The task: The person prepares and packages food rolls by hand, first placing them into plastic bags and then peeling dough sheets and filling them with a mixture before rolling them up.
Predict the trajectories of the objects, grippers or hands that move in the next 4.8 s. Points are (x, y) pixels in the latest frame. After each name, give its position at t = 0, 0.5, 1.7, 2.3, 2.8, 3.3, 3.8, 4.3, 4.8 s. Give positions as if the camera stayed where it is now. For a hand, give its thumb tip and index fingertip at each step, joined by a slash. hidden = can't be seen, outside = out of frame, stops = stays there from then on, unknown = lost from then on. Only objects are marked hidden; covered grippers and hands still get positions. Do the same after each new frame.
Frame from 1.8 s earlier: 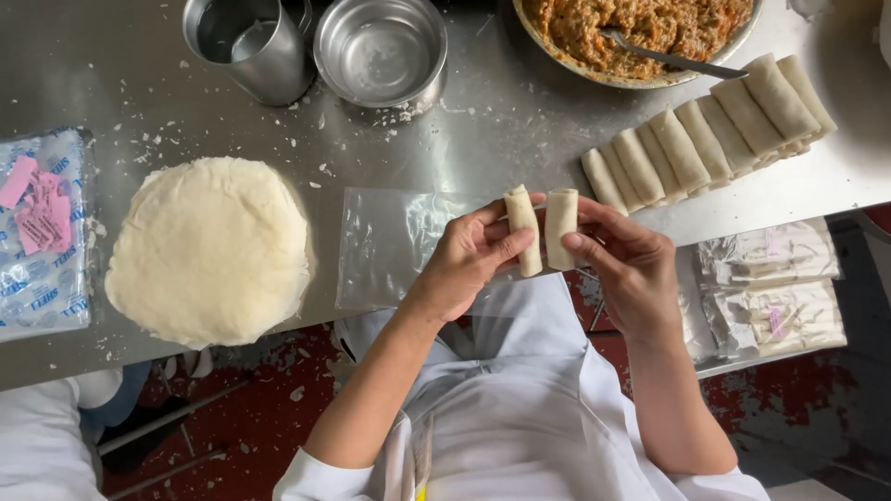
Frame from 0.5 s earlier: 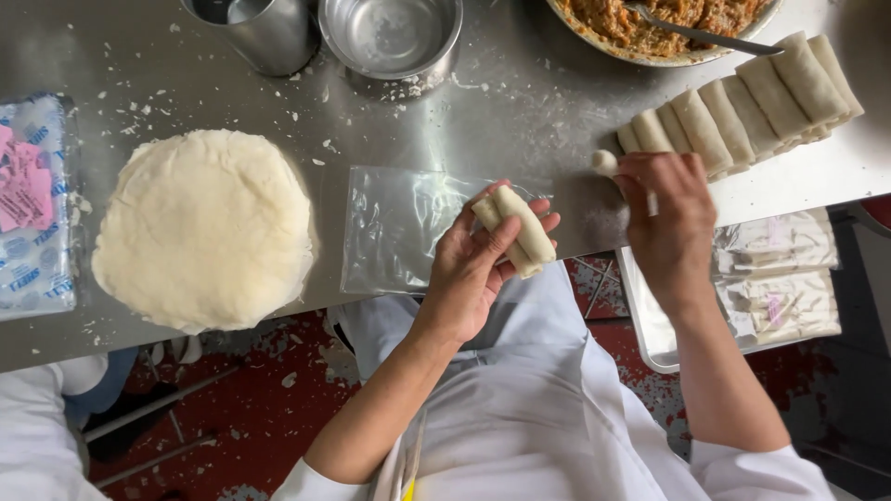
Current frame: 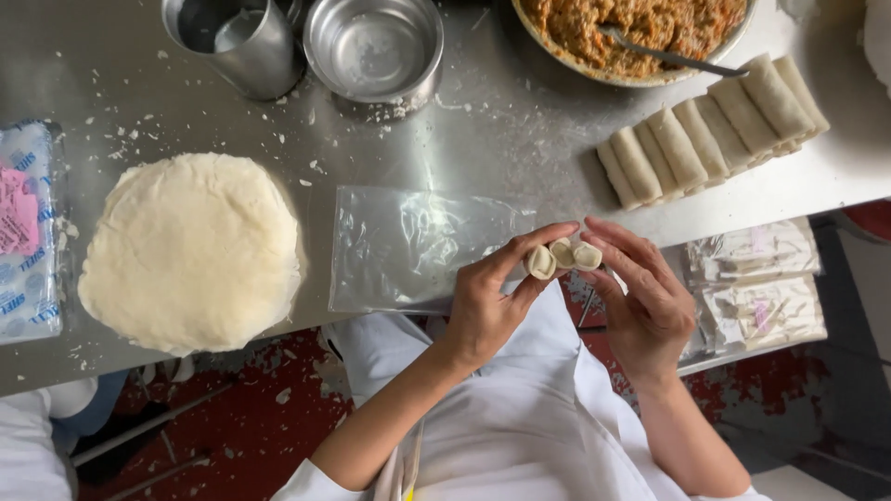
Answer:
clear plastic bag: (429, 252) (429, 252) (429, 252) (429, 252) (423, 244) (481, 250) (524, 254) (506, 258) (507, 254)
bunch of spring rolls: (562, 257) (544, 267) (524, 266) (591, 238) (546, 306) (561, 346) (539, 277) (462, 243) (450, 257)
left hand: (566, 268)/(569, 224) (553, 268)/(543, 227) (508, 271)/(520, 237) (497, 275)/(496, 258) (526, 276)/(529, 269) (540, 288)/(541, 280) (606, 331)/(606, 325) (580, 369)/(596, 357) (418, 258)/(437, 199)
right hand: (577, 263)/(587, 239) (562, 277)/(575, 231) (559, 254)/(548, 238) (626, 253)/(620, 213) (573, 320)/(566, 284) (570, 368)/(578, 322) (574, 332)/(587, 300) (489, 259)/(505, 205) (482, 304)/(473, 212)

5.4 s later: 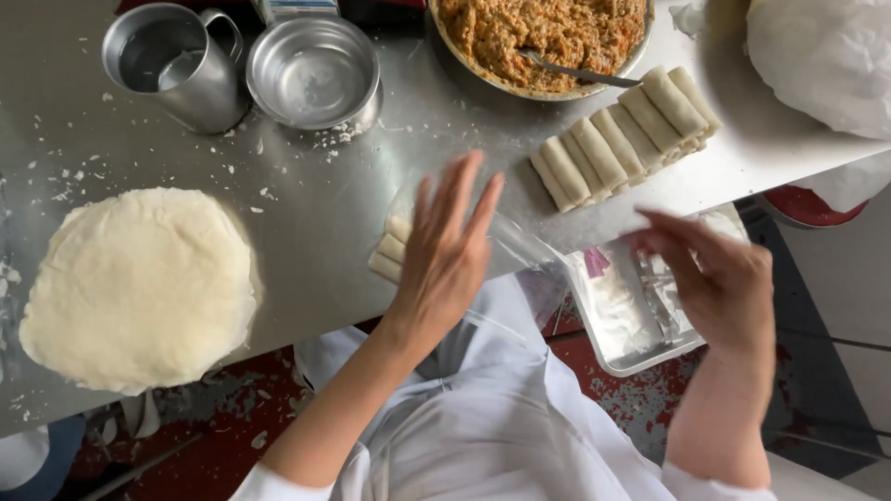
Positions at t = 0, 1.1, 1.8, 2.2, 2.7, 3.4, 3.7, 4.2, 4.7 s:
clear plastic bag: (480, 257) (461, 229) stops
bunch of spring rolls: hidden (528, 240) (517, 259) (508, 250) (507, 254) (540, 216) (587, 174) (518, 251) (484, 239)
left hand: (467, 232)/(496, 174) (516, 240)/(517, 209) (520, 262)/(507, 237) (528, 265)/(505, 208) (520, 269)/(506, 221) (542, 202)/(542, 171) (596, 175)/(582, 128) (517, 261)/(511, 221) (475, 225)/(477, 186)
right hand: (642, 246)/(624, 239) (539, 247)/(544, 216) (535, 268)/(545, 231) (517, 269)/(533, 235) (516, 275)/(522, 243) (601, 142)/(614, 138) (619, 153)/(633, 140) (538, 255)/(543, 220) (546, 230)/(528, 202)

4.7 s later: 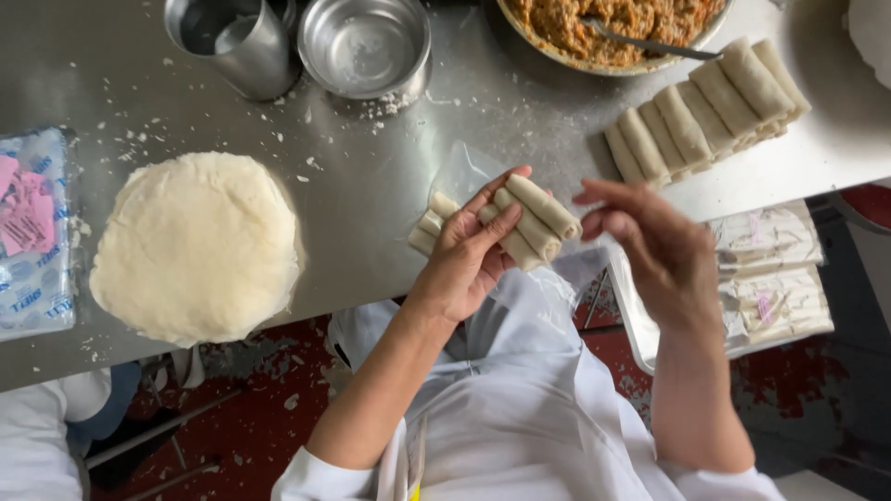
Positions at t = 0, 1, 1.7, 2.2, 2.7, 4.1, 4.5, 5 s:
clear plastic bag: (480, 230) (480, 230) (517, 241) (523, 221) (530, 229) (489, 218) stops
bunch of spring rolls: (433, 227) (433, 227) (433, 227) (433, 227) (476, 248) (442, 251) (452, 247) (443, 246)
bunch of spring rolls: (529, 223) (536, 257) (681, 333) (588, 299) (551, 224) (459, 198) (464, 192) (446, 190)
left hand: (521, 208)/(525, 167) (501, 237)/(514, 212) (573, 270)/(589, 279) (622, 288)/(629, 285) (462, 281)/(466, 221) (557, 175)/(561, 178) (559, 174)/(568, 178) (558, 184)/(566, 178)
right hand: (599, 216)/(580, 186) (542, 282)/(549, 222) (707, 364)/(707, 321) (603, 304)/(605, 269) (579, 246)/(575, 205) (507, 236)/(512, 234) (541, 241)/(543, 251) (535, 220)/(515, 195)

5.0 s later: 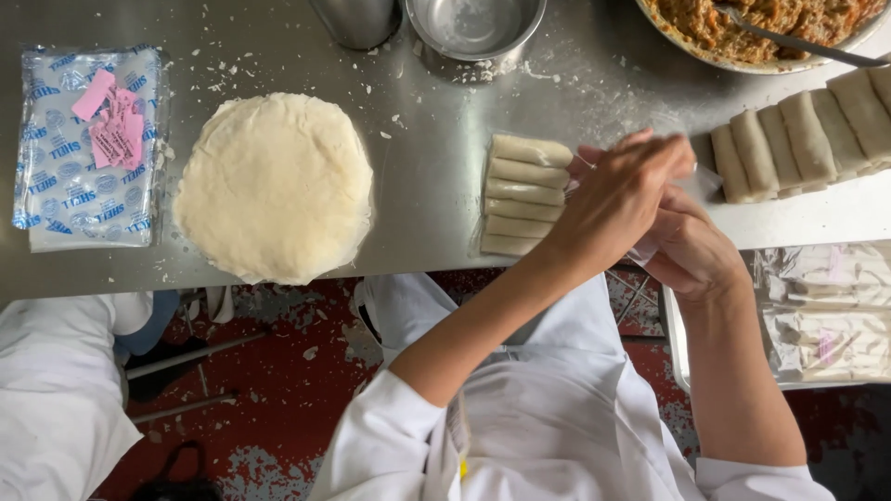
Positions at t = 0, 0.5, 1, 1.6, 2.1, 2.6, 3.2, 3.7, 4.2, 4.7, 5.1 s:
clear plastic bag: (574, 199) (574, 221) (570, 222) (568, 235) (569, 240) (574, 235) (572, 225) stops
bunch of spring rolls: (519, 227) (517, 239) (525, 244) (512, 250) (519, 255) (498, 250) stops
bunch of spring rolls: (529, 170) (530, 181) (532, 184) (526, 197) (515, 196) stops
bunch of spring rolls: hidden hidden hidden hidden hidden hidden (746, 155) (807, 197) (729, 219) (717, 241) (696, 254)
left hand: (663, 181)/(679, 174) (513, 223)/(487, 155) (522, 227)/(484, 160) (615, 293)/(605, 287) (530, 248)/(538, 221) (574, 270)/(590, 215) (706, 182)/(722, 138) (801, 221)/(808, 170) (711, 212)/(721, 180) (727, 250)/(730, 208) (718, 285)/(709, 264)
right hand: (630, 214)/(610, 185) (607, 240)/(571, 188) (618, 236)/(594, 182) (583, 244)/(558, 243) (614, 236)/(581, 227) (691, 232)/(646, 201) (766, 169)/(788, 177) (794, 222)/(828, 200) (751, 228)/(769, 194) (731, 250)/(766, 214) (717, 284)/(734, 246)

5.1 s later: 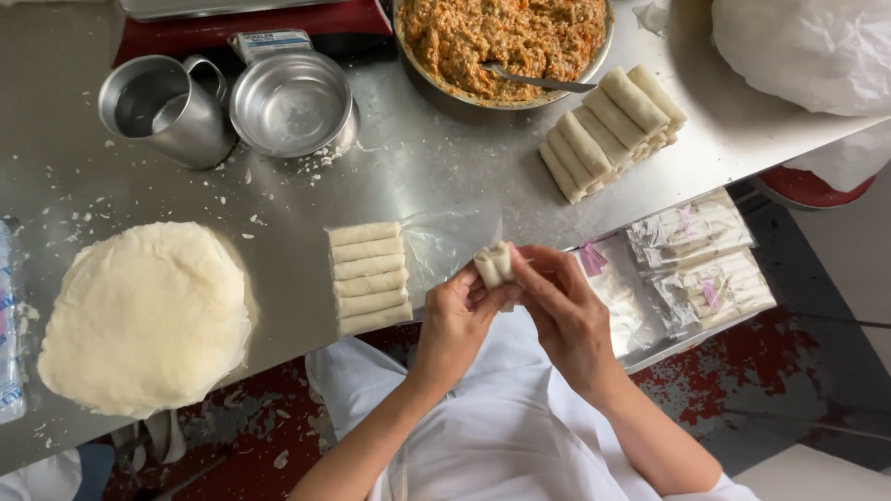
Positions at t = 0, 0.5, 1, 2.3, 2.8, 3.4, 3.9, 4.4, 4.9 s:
bunch of spring rolls: (496, 267) (490, 291) (519, 220) (488, 242) (460, 268) (454, 292) (580, 248) (486, 271) (580, 248)
left hand: (521, 287)/(515, 270) (499, 286)/(500, 252) (528, 216)/(522, 197) (481, 233)/(478, 203) (472, 277)/(459, 223) (416, 280)/(420, 245) (482, 230)/(490, 248) (499, 224)/(513, 223) (473, 244)/(502, 252)
right hand: (519, 286)/(510, 255) (564, 165)/(580, 142) (593, 146)/(600, 116) (502, 240)/(504, 204) (494, 260)/(483, 224) (472, 303)/(468, 263) (594, 272)/(603, 241) (513, 260)/(499, 255) (618, 269)/(611, 237)

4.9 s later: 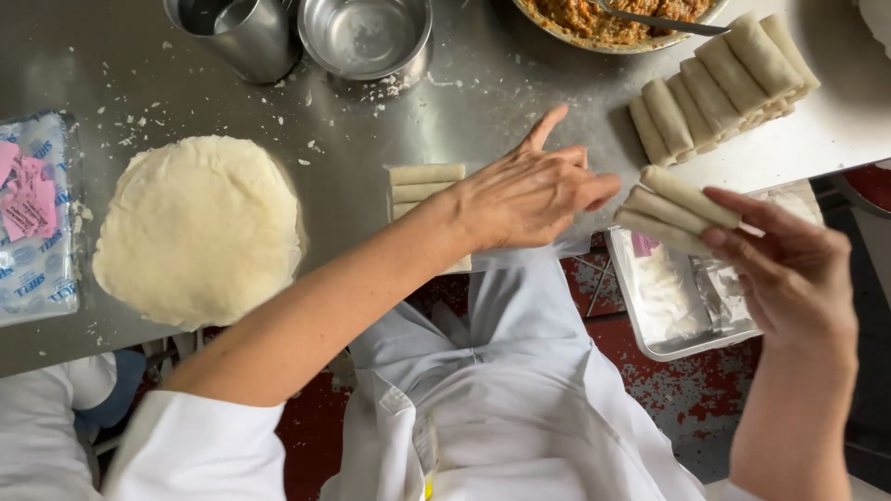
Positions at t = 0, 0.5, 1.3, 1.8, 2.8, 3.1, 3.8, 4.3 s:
clear plastic bag: (480, 209) (495, 215) (494, 222) (497, 215) (482, 203) (481, 205) (489, 205) (470, 214)
bunch of spring rolls: (675, 213) (607, 286) (640, 272) (622, 234) (482, 223) (484, 234) (524, 216) (524, 216)
left hand: (563, 192)/(593, 205) (550, 213)/(557, 231) (523, 163)/(554, 170) (569, 161)/(581, 186) (482, 254)/(453, 198) (486, 252)/(458, 191) (483, 167)/(475, 150) (558, 250)/(546, 170)
right hand: (721, 240)/(720, 203) (622, 293)/(586, 270) (661, 289)/(631, 264) (648, 247)/(625, 222) (522, 232)/(499, 207) (511, 226)/(485, 210) (561, 171)/(590, 111) (643, 127)/(655, 80)

